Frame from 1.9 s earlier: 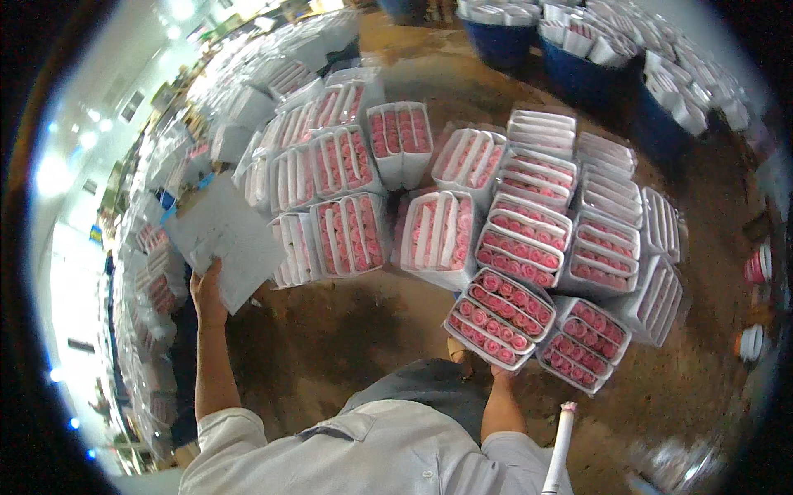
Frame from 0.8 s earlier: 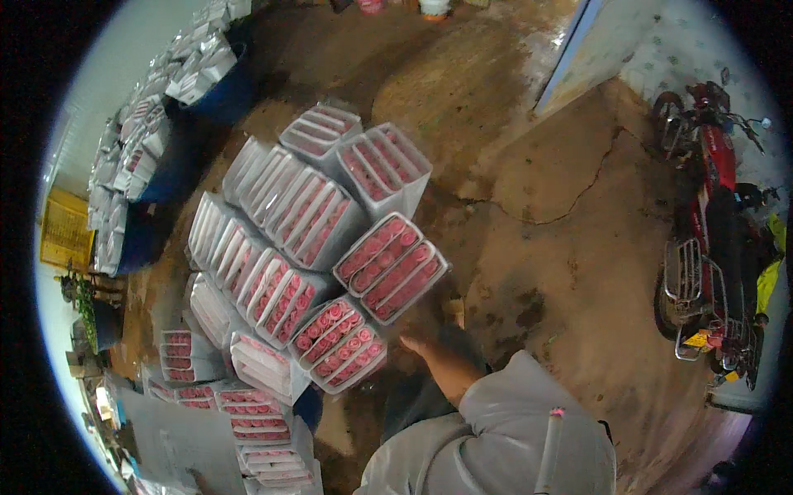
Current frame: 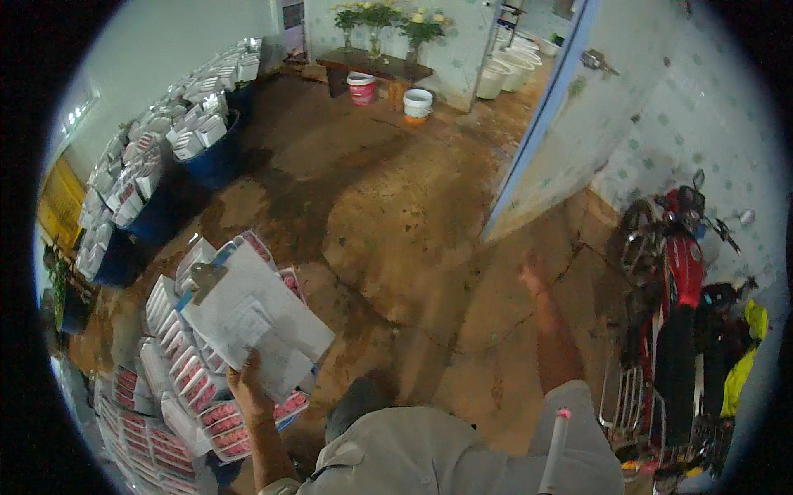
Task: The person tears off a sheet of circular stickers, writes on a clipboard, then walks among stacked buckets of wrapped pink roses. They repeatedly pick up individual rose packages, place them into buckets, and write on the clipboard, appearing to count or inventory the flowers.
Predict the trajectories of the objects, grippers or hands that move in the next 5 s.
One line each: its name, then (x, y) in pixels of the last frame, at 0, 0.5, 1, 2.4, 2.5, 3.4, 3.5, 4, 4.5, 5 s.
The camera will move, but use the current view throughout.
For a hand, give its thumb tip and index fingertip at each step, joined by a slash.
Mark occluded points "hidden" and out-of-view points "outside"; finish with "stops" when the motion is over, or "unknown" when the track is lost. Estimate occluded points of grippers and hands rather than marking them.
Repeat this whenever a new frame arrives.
clipboard with papers: (256, 319) (356, 201) (373, 178) (363, 82) (361, 83) (239, 124) (223, 134) (167, 194) (114, 192) (90, 207)
blue-edged cold room door: (572, 118) (564, 90) (552, 103) hidden hidden hidden hidden hidden hidden hidden
left hand: (252, 356)/(246, 343) (351, 215)/(343, 211) (372, 183)/(368, 188) (368, 84)/(366, 89) (366, 85)/(363, 90) (248, 124)/(243, 131) (233, 133)/(228, 140) (177, 188)/(173, 196) (120, 193)/(119, 198) (92, 210)/(92, 212)
right hand: (517, 269)/(527, 249) (542, 119)/(566, 119) (527, 131)/(540, 129) (485, 36)/(489, 30) (478, 40)/(481, 35) (294, 125)/(293, 128) (267, 136)/(266, 139) (191, 194)/(190, 198) (138, 193)/(138, 199) (101, 212)/(102, 217)

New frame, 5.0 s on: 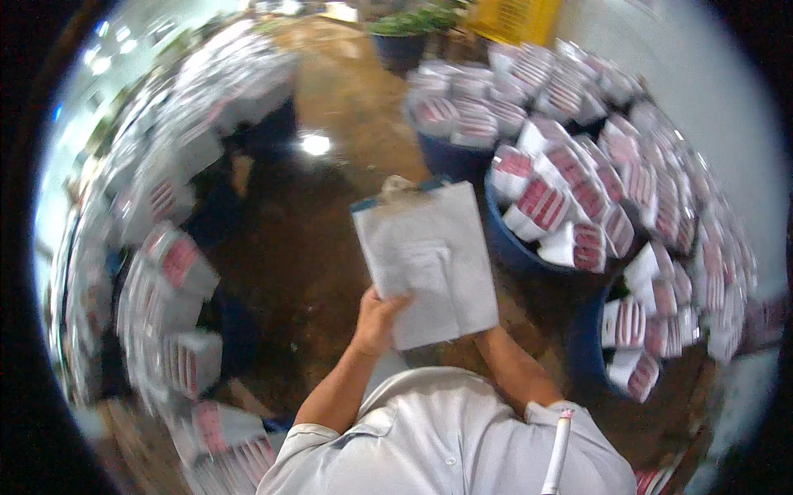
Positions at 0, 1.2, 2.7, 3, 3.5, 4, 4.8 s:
clipboard with papers: (425, 264) (401, 113) (410, 86) (412, 74) (409, 77) (424, 83) (419, 66)
pen: hidden hidden hidden hidden hidden (485, 189) (525, 203)
wrapped pink rose package: (475, 127) (475, 127) (474, 153) (479, 148) (482, 155) (495, 135) (495, 135)
left hand: (409, 296)/(410, 283) (394, 112)/(389, 115) (407, 81)/(399, 84) (409, 70)/(402, 73) (406, 71)/(398, 75) (419, 75)/(414, 80) (413, 63)/(409, 66)
right hand: (424, 314)/(417, 310) (516, 196)/(506, 205) (455, 180)/(449, 179) (465, 177)/(457, 176) (464, 187)/(459, 190) (484, 183)/(478, 188) (518, 195)/(514, 203)

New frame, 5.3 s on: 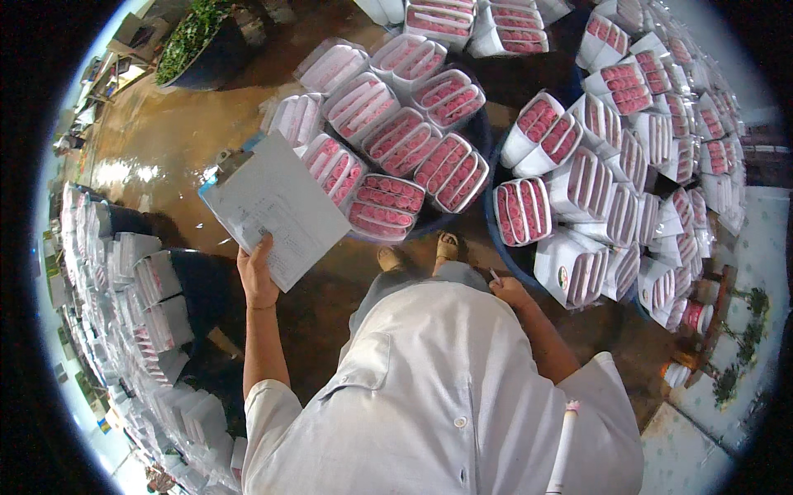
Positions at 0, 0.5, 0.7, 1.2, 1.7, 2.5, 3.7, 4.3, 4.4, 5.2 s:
clipboard with papers: (276, 210) (322, 190) (307, 195) (346, 207) (396, 205) (459, 206) (651, 283) (642, 281) (632, 294) (632, 289)
pen: (496, 277) (492, 271) (514, 262) (540, 237) (520, 248) (538, 267) hidden (649, 314) (649, 297) (668, 287)
wrapped pink rose package: hidden hidden hidden hidden hidden (657, 286) (657, 286) (657, 286) (656, 281) (659, 260)
left hand: (267, 238)/(264, 224) (307, 215)/(306, 201) (294, 218)/(291, 201) (337, 235)/(326, 214) (385, 231)/(372, 209) (438, 225)/(435, 208) (645, 293)/(640, 276) (641, 289)/(635, 279) (633, 300)/(627, 291) (634, 295)/(626, 288)
right hand: (489, 284)/(493, 291) (489, 278)/(489, 282) (506, 270)/(506, 270) (538, 245)/(542, 226) (515, 254)/(517, 257) (525, 270)/(529, 268) unknown

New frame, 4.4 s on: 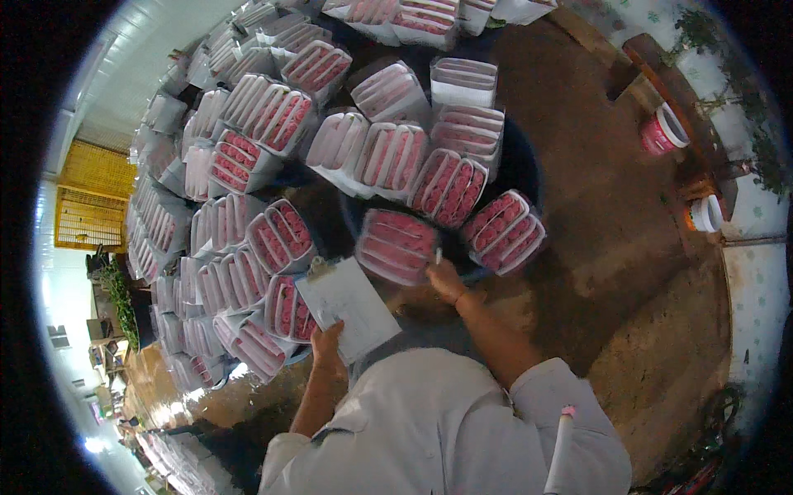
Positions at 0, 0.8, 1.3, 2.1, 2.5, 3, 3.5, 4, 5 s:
clipboard with papers: (348, 309) (358, 298) (355, 299) (385, 326) (369, 322) (361, 320) (345, 313) (543, 175) (573, 45)
lit cigarette: hidden hidden hidden hidden hidden hidden hidden (747, 173) (642, 51)
pen: (439, 257) (492, 196) hidden hidden (557, 216) (546, 219) (545, 214) (752, 144) hidden
wrapped pink rose package: (396, 246) (366, 226) stops
left hand: (339, 322)/(336, 314) (354, 307)/(351, 303) (349, 311)/(346, 305) (389, 341)/(381, 340) (373, 339)/(364, 338) (362, 338)/(355, 334) (354, 331)/(343, 327) (549, 193)/(537, 195) (581, 56)/(572, 57)
right hand: (426, 272)/(426, 268) (482, 201)/(493, 204) (495, 176)/(499, 180) (482, 142)/(482, 139) (548, 225)/(544, 221) (537, 231)/(527, 227) (536, 223)/(530, 227) (718, 141)/(704, 134) (649, 74)/(646, 77)

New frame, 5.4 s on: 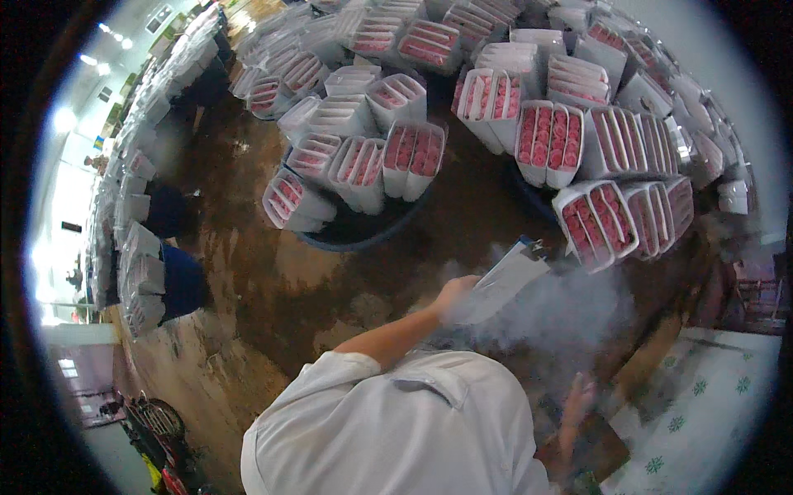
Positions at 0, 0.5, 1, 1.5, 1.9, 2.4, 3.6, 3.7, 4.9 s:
clipboard with papers: (498, 282) (548, 249) (685, 252) (690, 157) (676, 126) (687, 113) (679, 114) (679, 114) (668, 122)
lit cigarette: (579, 394) (679, 329) hidden hidden hidden hidden hidden hidden hidden
pen: hidden (675, 366) (729, 300) (750, 264) (714, 161) hidden hidden hidden hidden
wrapped pink rose package: hidden (690, 144) (690, 144) (690, 144) (691, 140) (674, 151) (715, 192) (716, 190) (722, 176)
wrapped pink rose package: hidden hidden (682, 101) (682, 101) (682, 101) (682, 101) (699, 113) (698, 113) (700, 134)
left hand: (480, 301)/(483, 289) (523, 265)/(525, 256) (676, 260)/(675, 252) (688, 169)/(683, 162) (681, 140)/(672, 132) (693, 122)/(683, 116) (680, 119)/(675, 116) (681, 119)/(675, 117) (672, 126)/(666, 127)
right hand: (579, 376)/(579, 372) (674, 343)/(683, 321) (757, 388)/(767, 369) (746, 252)/(744, 247) (714, 163)/(712, 159) (695, 155)/(693, 153) (730, 196)/(727, 188) (731, 195)/(727, 187) (680, 90)/(681, 90)

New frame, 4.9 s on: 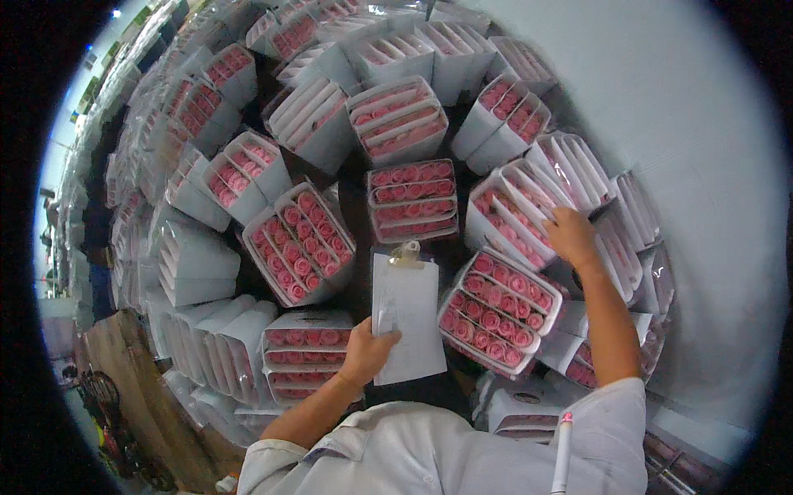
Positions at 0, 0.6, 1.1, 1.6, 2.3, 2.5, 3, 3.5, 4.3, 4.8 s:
clipboard with papers: (406, 316) (456, 264) (457, 280) (450, 280) (428, 295) (420, 303) (394, 300) (431, 291) stops
pen: hidden (564, 263) (422, 206) (471, 174) (466, 174) (523, 274) (595, 459) (574, 457) (613, 429) (635, 408)
wrapped pink rose package: (520, 217) (530, 254) (514, 255) stops
wrapped pink rose package: (413, 199) (413, 199) (420, 200) (451, 177) (436, 180) (444, 175) stops
left hand: (396, 334)/(393, 324) (439, 304)/(439, 289) (441, 320)/(444, 302) (435, 320)/(438, 302) (419, 319)/(416, 312) (410, 322)/(408, 311) (384, 317)/(381, 307) (407, 297)/(407, 281) (404, 300)/(406, 282) (399, 305)/(395, 291)
right hand: (545, 221)/(553, 221) (562, 267)/(565, 260) (434, 204)/(433, 199) (482, 173)/(479, 173) (476, 176)/(464, 161) (562, 229)/(555, 206) (593, 453)/(597, 446) (573, 452)/(573, 443) (579, 396)/(594, 381) (631, 404)/(648, 392)

